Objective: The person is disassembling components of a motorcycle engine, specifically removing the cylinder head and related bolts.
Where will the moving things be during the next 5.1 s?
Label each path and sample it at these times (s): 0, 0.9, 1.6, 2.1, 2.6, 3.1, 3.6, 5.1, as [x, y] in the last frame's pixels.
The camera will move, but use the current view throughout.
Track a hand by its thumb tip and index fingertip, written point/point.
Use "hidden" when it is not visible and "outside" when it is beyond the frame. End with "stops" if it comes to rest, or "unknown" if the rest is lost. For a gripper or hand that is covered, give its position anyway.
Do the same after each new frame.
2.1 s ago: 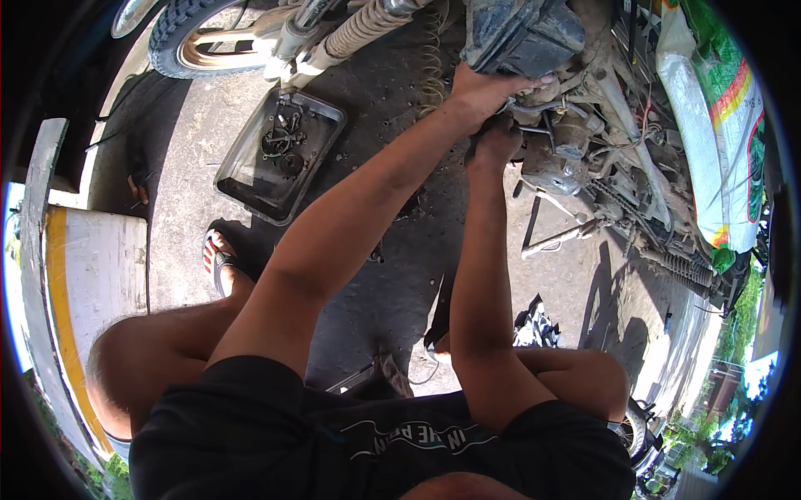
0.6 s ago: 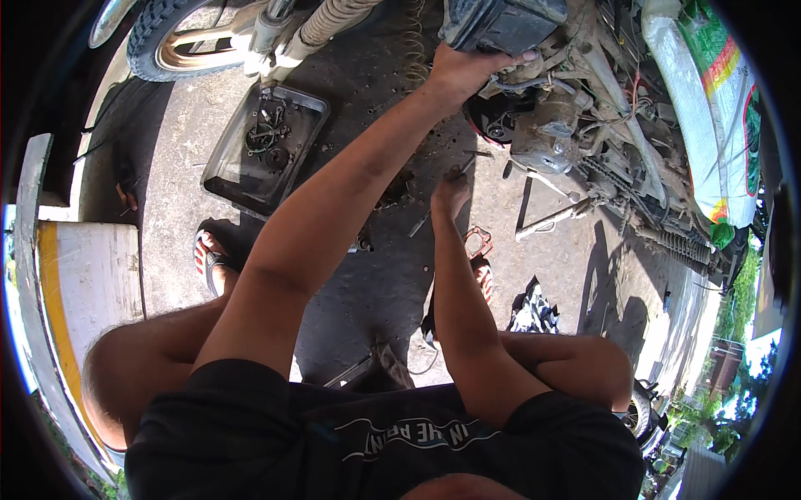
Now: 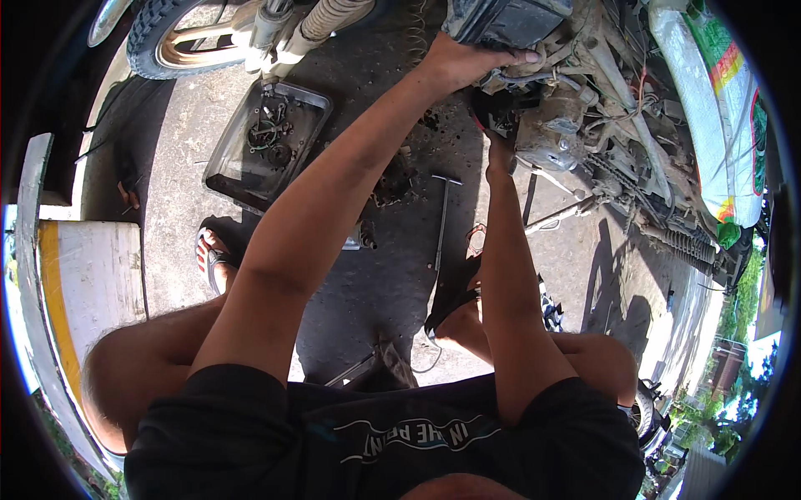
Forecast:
beige finned cylinder block: [503, 77] [503, 77] [503, 77] [503, 77] [503, 77] [503, 77] [476, 61] [409, 29]
black cam chain guide: hidden [483, 118] [434, 123] [360, 109] [269, 115] hidden hidden hidden
left hand: [536, 72]/[511, 30] [423, 104]/[412, 98] [429, 132]/[421, 128] [374, 109]/[375, 107] [286, 121]/[277, 109] [452, 81]/[440, 38] [477, 79]/[452, 53] [412, 25]/[419, 26]
right hand: [486, 128]/[508, 123] [487, 129]/[480, 120] [447, 129]/[438, 114] [390, 119]/[394, 111] [355, 136]/[365, 125] [534, 101]/[521, 92] [543, 78]/[524, 72] [549, 79]/[525, 76]

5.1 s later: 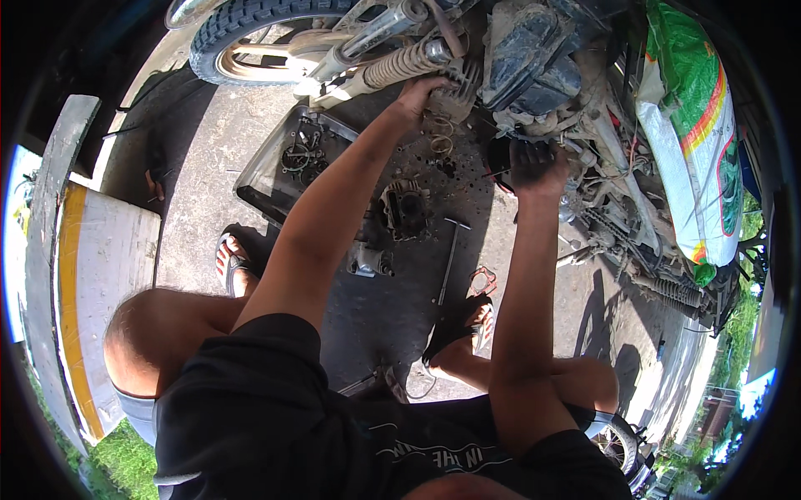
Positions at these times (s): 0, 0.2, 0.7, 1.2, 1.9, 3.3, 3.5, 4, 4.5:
beige finned cylinder block: [453, 95] [420, 95] [429, 163] [431, 194] [451, 191] [453, 160] [450, 158] [455, 173] [467, 261]
left hand: [448, 81]/[452, 81] [412, 80]/[423, 81] [395, 127]/[440, 139] [396, 143]/[443, 155] [405, 134]/[460, 136] [414, 122]/[464, 135] [415, 124]/[456, 135] [445, 156]/[458, 163] [487, 255]/[461, 217]
right hand: [557, 141]/[537, 137] [547, 142]/[536, 146] [483, 148]/[478, 144] [463, 187]/[476, 161] [478, 177]/[500, 140] [482, 196]/[491, 186] [488, 199]/[505, 189] [482, 187]/[496, 165] [493, 245]/[477, 234]

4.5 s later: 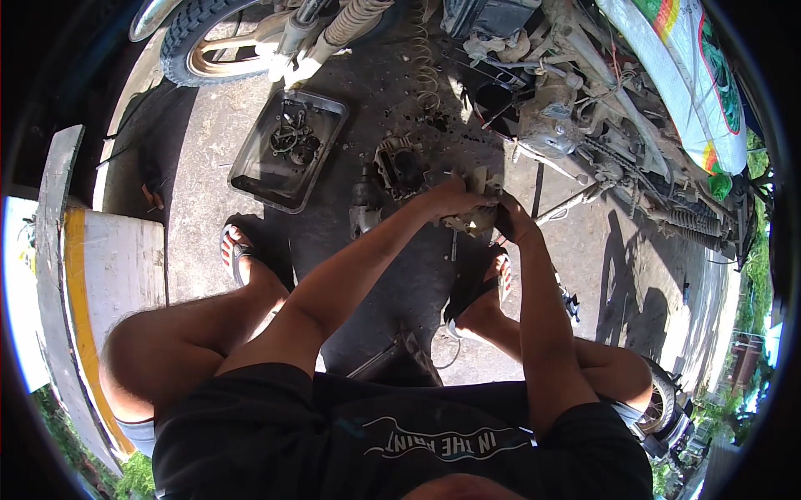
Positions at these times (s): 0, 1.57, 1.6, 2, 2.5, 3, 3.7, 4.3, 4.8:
rectangular metal parts tray: [288, 150] [288, 150] [288, 150] [288, 150] [288, 150] [289, 160] [300, 169] [286, 220] [178, 235]
beige finned cylinder block: [472, 210] [441, 218] stops
dark oily cylinder head: [402, 165] [402, 165] [402, 165] [386, 170] [391, 167] [302, 140] [239, 194] stops
left hand: [491, 199]/[459, 167] [268, 159]/[277, 132] [258, 166]/[268, 137] [282, 156]/[286, 125] [250, 168]/[252, 162] [241, 174]/[238, 165] [250, 187]/[255, 196] [234, 254]/[243, 260] [109, 308]/[125, 317]
right hand: [496, 189]/[478, 182] [413, 132]/[409, 104] [416, 139]/[411, 112] [403, 180]/[401, 161] [391, 181]/[408, 140] [319, 171]/[322, 114] [333, 157]/[347, 157] [327, 195]/[327, 201] [213, 182]/[220, 200]

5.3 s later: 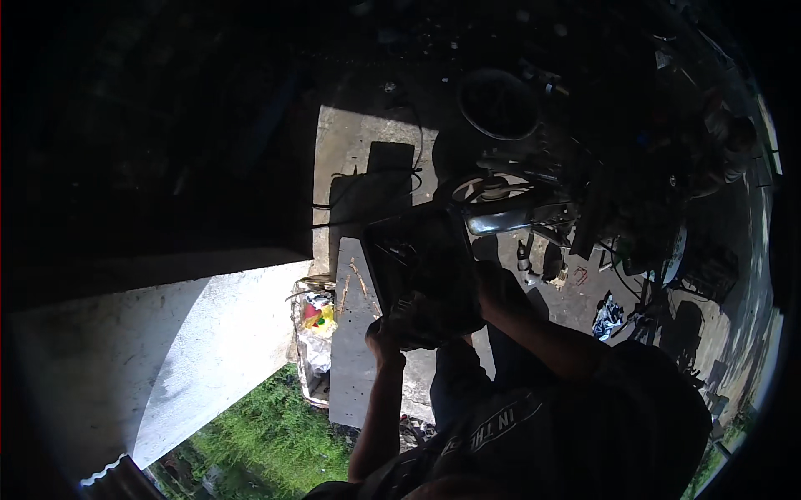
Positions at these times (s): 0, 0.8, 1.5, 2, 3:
rectangular metal parts tray: [423, 275] [462, 138] [439, 94] [437, 59] [502, 46]
left hand: [386, 320]/[391, 317] [403, 156]/[405, 163] [382, 77]/[383, 86] [382, 48]/[384, 53] [465, 18]/[461, 22]
right hand: [467, 264]/[463, 275] [520, 142]/[515, 147] [480, 115]/[477, 120] [472, 63]/[468, 72] [521, 58]/[515, 63]

